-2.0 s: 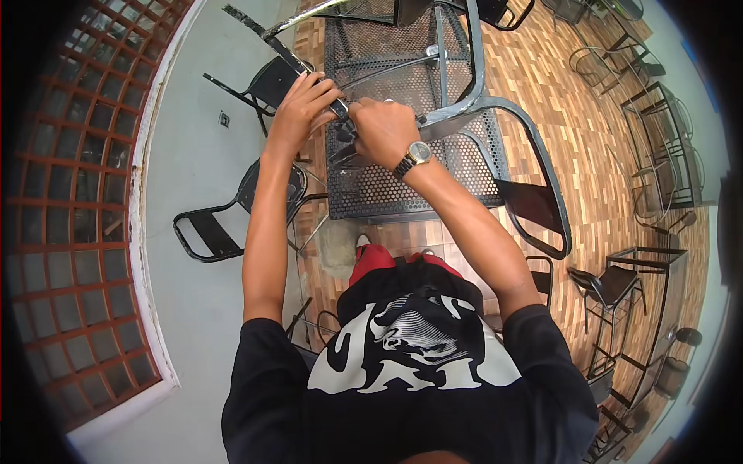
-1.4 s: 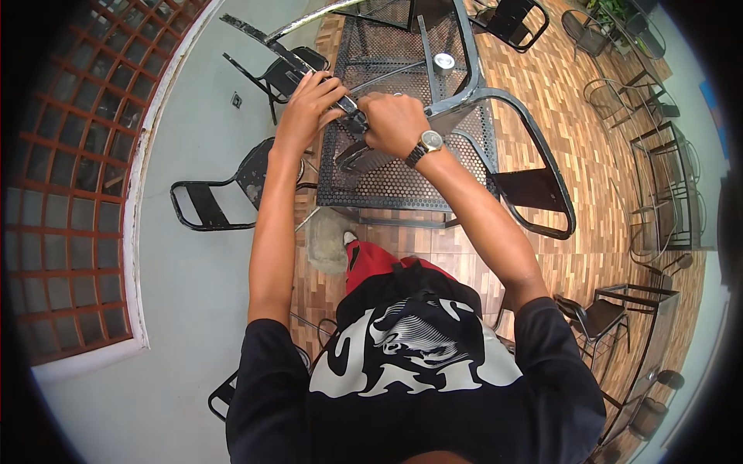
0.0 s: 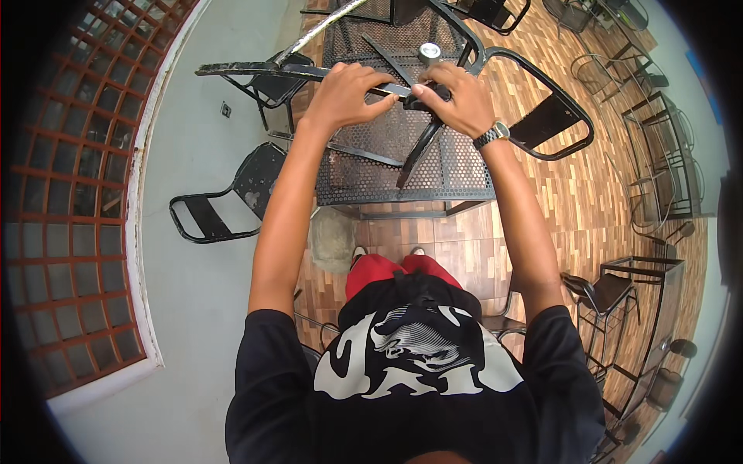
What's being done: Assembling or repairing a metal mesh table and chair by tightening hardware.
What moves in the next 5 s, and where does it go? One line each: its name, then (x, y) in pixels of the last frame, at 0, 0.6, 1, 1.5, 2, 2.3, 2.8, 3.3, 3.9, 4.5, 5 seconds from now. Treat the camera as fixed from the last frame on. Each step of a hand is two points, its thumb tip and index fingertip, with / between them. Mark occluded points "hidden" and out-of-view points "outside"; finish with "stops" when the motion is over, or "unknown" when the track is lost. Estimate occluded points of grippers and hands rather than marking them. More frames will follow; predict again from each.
black cloth bundle: (425, 96) (411, 92) (438, 96) (402, 97) (424, 102) (461, 133) (461, 126) (464, 125) (452, 122) (451, 121) (463, 110)
left hand: (393, 100)/(391, 77) (394, 75)/(376, 84) (392, 72)/(376, 81) (374, 70)/(359, 79) (381, 73)/(365, 72) (429, 102)/(429, 82) (446, 108)/(460, 91) stops
right hand: (415, 89)/(427, 80) (399, 80)/(414, 85) (418, 84)/(442, 88) (390, 101)/(402, 80) (415, 96)/(440, 84) (462, 117)/(475, 116) (450, 118)/(468, 124) (453, 120)/(467, 123) (435, 120)/(464, 120) (446, 124)/(459, 120) (456, 113)/(469, 115)

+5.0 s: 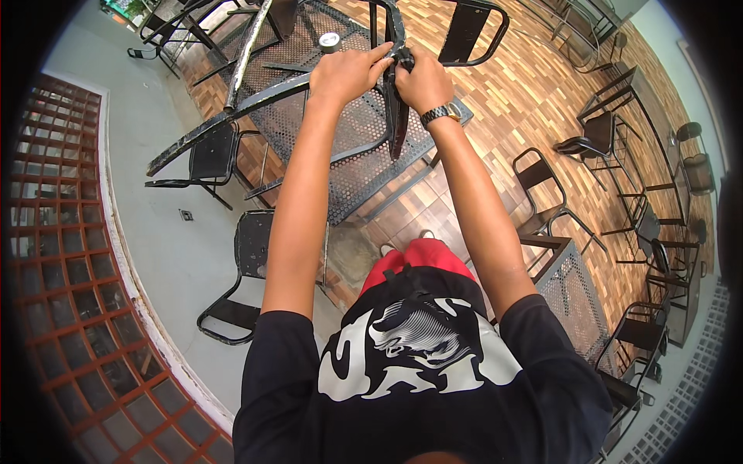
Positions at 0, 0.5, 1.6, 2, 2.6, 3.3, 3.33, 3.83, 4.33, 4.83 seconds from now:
black cloth bundle: (403, 59) (399, 61) (409, 79) (409, 62) (407, 60) (413, 69) (412, 73) (406, 88) (403, 95) (398, 115)
right hand: (399, 65)/(409, 60) (394, 67)/(406, 57) (404, 82)/(410, 69) (402, 68)/(412, 59) (402, 67)/(410, 59) (399, 68)/(413, 62) (399, 71)/(412, 65) (398, 88)/(407, 75) (397, 91)/(406, 82) (399, 127)/(400, 109)

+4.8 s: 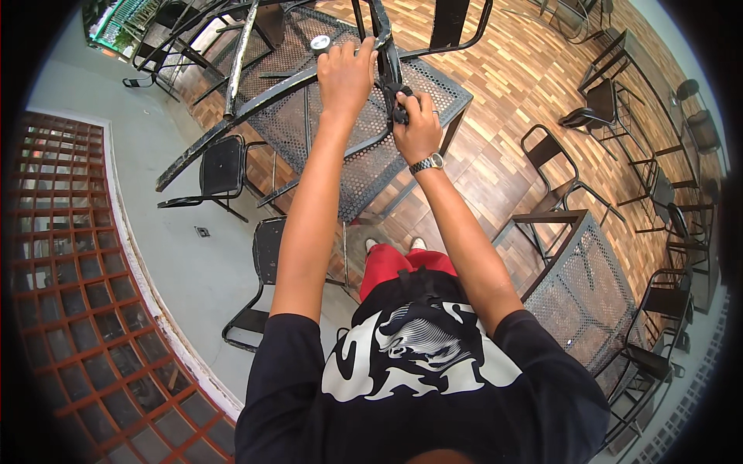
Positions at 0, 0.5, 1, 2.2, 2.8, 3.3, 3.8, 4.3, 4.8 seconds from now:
black metal chair with worn legs: (389, 72) (388, 85) (381, 85) (376, 91) (375, 81) (379, 73) (378, 68) (376, 70) (366, 77)
black cloth bundle: (398, 104) (389, 45) (326, 63) (336, 71) (302, 63) (317, 92) (280, 97) (248, 121) (288, 97)
left hand: (375, 54)/(371, 40) (375, 54)/(371, 39) (302, 85)/(293, 75) (307, 85)/(298, 74) (302, 92)/(293, 78) (284, 113)/(275, 84) (270, 128)/(252, 98) (248, 144)/(222, 114) (252, 140)/(229, 110)
right hand: (401, 116)/(399, 98) (388, 50)/(399, 39) (318, 62)/(326, 53) (323, 60)/(334, 59) (290, 68)/(313, 63) (305, 88)/(309, 78) (275, 95)/(275, 85) (253, 118)/(252, 108) (281, 90)/(285, 86)

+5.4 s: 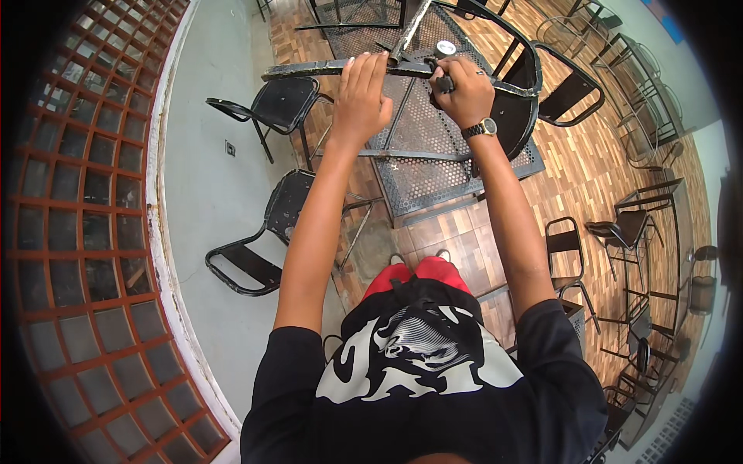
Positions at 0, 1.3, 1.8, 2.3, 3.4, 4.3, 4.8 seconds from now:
black cloth bundle: (441, 84) (403, 72) (449, 86) (419, 80) (436, 51) (343, 94) (354, 89)
left hand: (380, 94)/(383, 53) (396, 96)/(379, 52) (383, 95)/(380, 51) (384, 80)/(378, 54) (339, 81)/(331, 75) (328, 78)/(323, 85) (327, 82)/(323, 81)
right hand: (433, 70)/(440, 68) (399, 65)/(412, 65) (442, 72)/(448, 71) (414, 67)/(421, 65) (433, 30)/(434, 34) (341, 80)/(350, 79) (354, 79)/(361, 75)

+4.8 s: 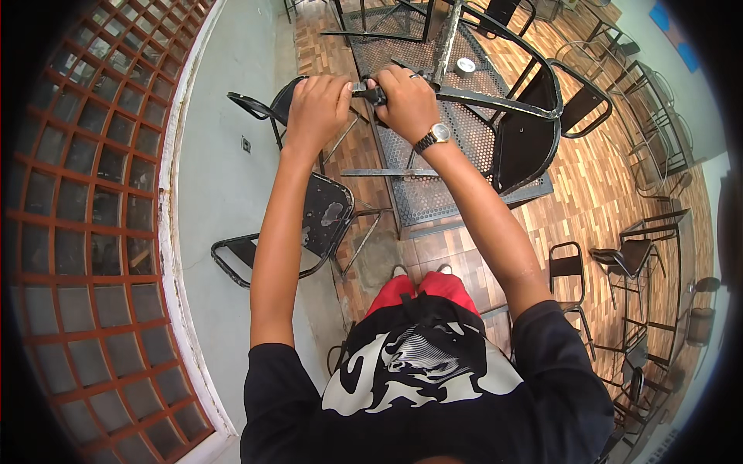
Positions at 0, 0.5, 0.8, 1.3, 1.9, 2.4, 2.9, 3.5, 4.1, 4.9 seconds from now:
black cloth bundle: (375, 95) (324, 94) (303, 104) (359, 94) (315, 93) (374, 96) (415, 107) hidden hidden (557, 129)
left hand: (349, 86)/(345, 85) (310, 95)/(307, 56) (292, 101)/(287, 61) (303, 102)/(289, 63) (320, 101)/(294, 71) (363, 86)/(361, 62) (380, 77)/(383, 55) (484, 79)/(486, 70) (548, 113)/(545, 97) (539, 130)/(547, 101)
right hand: (375, 85)/(382, 82) (332, 92)/(337, 80) (310, 111)/(310, 87) (361, 105)/(361, 81) (330, 100)/(321, 80) (385, 101)/(381, 80) (418, 107)/(406, 92) (464, 101)/(467, 89) (526, 113)/(526, 101) (535, 124)/(547, 120)

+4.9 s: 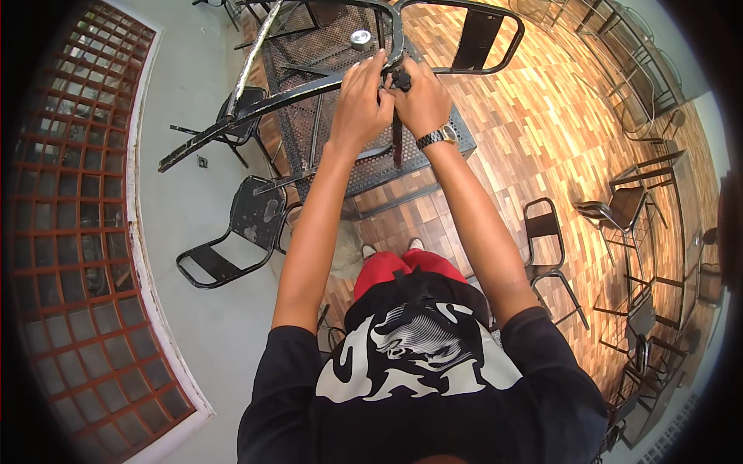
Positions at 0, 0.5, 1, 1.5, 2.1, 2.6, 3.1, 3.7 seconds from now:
black cloth bundle: (401, 79) (404, 120) (404, 148) (407, 158) (465, 184) (528, 233) (517, 346) (494, 371)
left hand: (382, 89)/(382, 53) (386, 119)/(391, 83) (391, 152)/(397, 117) (402, 162)/(405, 128) (455, 185)/(467, 158) (514, 233)/(532, 212) (508, 336)/(529, 337) (518, 302)/(541, 296)
right hand: (386, 83)/(403, 73) (393, 110)/(406, 105) (399, 139)/(412, 133) (409, 140)/(420, 137) (467, 164)/(475, 164) (527, 217)/(530, 217) (519, 343)/(521, 347) (527, 317)/(539, 323)

